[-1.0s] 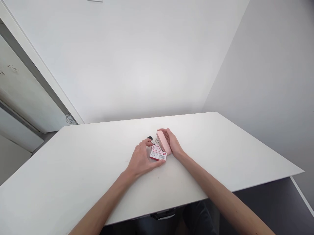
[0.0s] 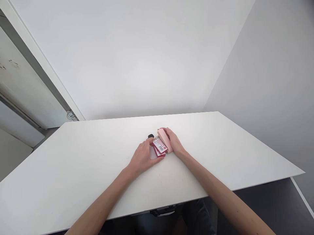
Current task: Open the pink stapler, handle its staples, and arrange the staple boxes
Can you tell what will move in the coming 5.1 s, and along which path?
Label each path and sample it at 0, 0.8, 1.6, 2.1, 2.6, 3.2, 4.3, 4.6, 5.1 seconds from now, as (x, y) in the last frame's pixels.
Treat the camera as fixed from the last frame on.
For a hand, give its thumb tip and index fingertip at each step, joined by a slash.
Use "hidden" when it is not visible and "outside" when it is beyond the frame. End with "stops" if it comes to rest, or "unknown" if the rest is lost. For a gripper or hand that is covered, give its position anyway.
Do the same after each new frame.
pink stapler: (165, 140) (164, 141) (165, 142) (165, 142) (164, 141) (161, 141) (158, 142) (155, 144) (156, 145)
red and white staple box: (160, 145) (121, 130) (93, 140) (82, 145) (85, 146) (89, 148) stops
red and white staple box: (158, 150) (126, 133) (101, 137) (97, 141) (102, 140) (99, 141) stops
red and white staple box: (158, 154) (129, 135) (112, 141) (112, 141) (111, 141) (104, 149) stops
keys with black heads: (152, 137) (152, 137) (152, 137) (152, 137) (152, 137) (151, 138) (115, 138) stops
left hand: (163, 156)/(156, 142) (131, 134)/(115, 127) (108, 140)/(92, 133) (99, 139)/(77, 139) (105, 139)/(102, 135) (154, 148)/(156, 140) (142, 143)/(145, 139) (151, 146)/(152, 145) (154, 151)/(153, 150)
right hand: (167, 127)/(160, 130) (169, 128)/(161, 131) (168, 129)/(160, 132) (168, 130)/(161, 132) (164, 133)/(160, 132) (159, 136)/(157, 133) (158, 144)/(158, 140) (156, 146)/(154, 142) (157, 145)/(154, 142)

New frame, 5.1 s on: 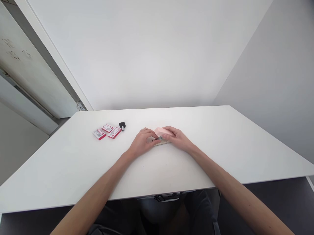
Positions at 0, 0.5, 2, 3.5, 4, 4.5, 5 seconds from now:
pink stapler: (162, 135) (163, 137) (163, 139) (160, 130) (161, 130) (162, 131) (142, 122)
strip of metal staples: hidden hidden (153, 128) (158, 133) (161, 138) (168, 126) (167, 125)
left hand: (160, 141)/(159, 140) (162, 145)/(160, 139) (152, 127)/(153, 129) (160, 135)/(157, 133) (158, 133)/(159, 134) (158, 138)/(159, 138) (152, 137)/(157, 134)
right hand: (163, 135)/(160, 132) (164, 135)/(160, 132) (166, 133)/(160, 131) (161, 142)/(157, 134) (161, 141)/(161, 138) (168, 127)/(167, 128) (171, 125)/(168, 126)

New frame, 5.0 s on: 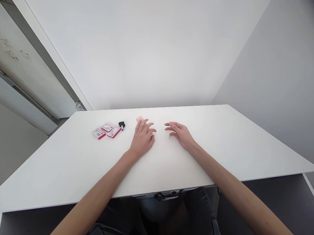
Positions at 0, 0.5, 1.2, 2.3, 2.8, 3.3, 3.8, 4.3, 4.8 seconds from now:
pink stapler: (141, 121) (124, 115) (124, 115) (129, 119) (129, 119) (130, 119) (127, 119) stops
red and white staple box: (114, 132) (114, 132) (114, 132) (116, 135) hidden hidden hidden (139, 134) (151, 132)
keys with black heads: (122, 125) (122, 125) (122, 125) (118, 128) stops
left hand: (151, 136)/(156, 133) (137, 132)/(138, 122) (139, 131)/(131, 118) (141, 132)/(133, 121) (144, 133)/(141, 124) (149, 134)/(149, 126) (146, 133)/(143, 124) (143, 133)/(135, 131) (155, 134)/(152, 129)

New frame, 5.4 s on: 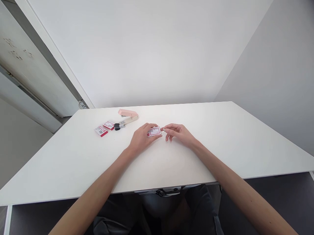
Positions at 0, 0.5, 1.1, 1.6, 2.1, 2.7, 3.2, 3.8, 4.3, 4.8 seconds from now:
red and white staple box: (155, 131) (157, 132) (162, 128) (164, 130) (167, 131) (168, 133) (167, 133) (166, 135) stops
left hand: (161, 135)/(158, 128) (159, 136)/(158, 125) (159, 133)/(159, 127) (158, 135)/(158, 131) (158, 137)/(161, 133) (161, 139)/(159, 135) (160, 139)/(159, 134) (162, 138)/(162, 136) stops
right hand: (165, 130)/(162, 131) (166, 129)/(163, 130) (169, 124)/(168, 126) (168, 125)/(169, 126) (163, 133)/(163, 130) (162, 135)/(162, 134) (166, 130)/(163, 130) (166, 130)/(165, 131) (167, 131)/(163, 131) (167, 130)/(162, 130)

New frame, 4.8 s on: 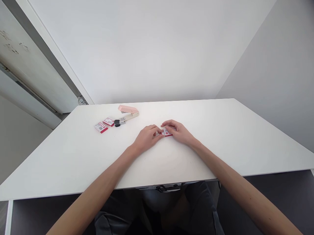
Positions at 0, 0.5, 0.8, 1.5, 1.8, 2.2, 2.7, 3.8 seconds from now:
red and white staple box: (166, 132) (165, 133) (156, 128) (135, 129) (127, 129) (115, 129) (119, 127) (119, 127)
left hand: (164, 135)/(163, 135) (166, 140)/(164, 132) (156, 130)/(152, 127) (144, 126)/(144, 120) (136, 128)/(142, 124) (127, 128)/(129, 125) (156, 135)/(159, 135) (155, 136)/(159, 137)
right hand: (167, 127)/(162, 126) (167, 127)/(161, 126) (169, 124)/(166, 123) (171, 124)/(169, 122) (171, 124)/(169, 122) (171, 125)/(169, 123) (171, 126)/(168, 126) (171, 125)/(167, 126)

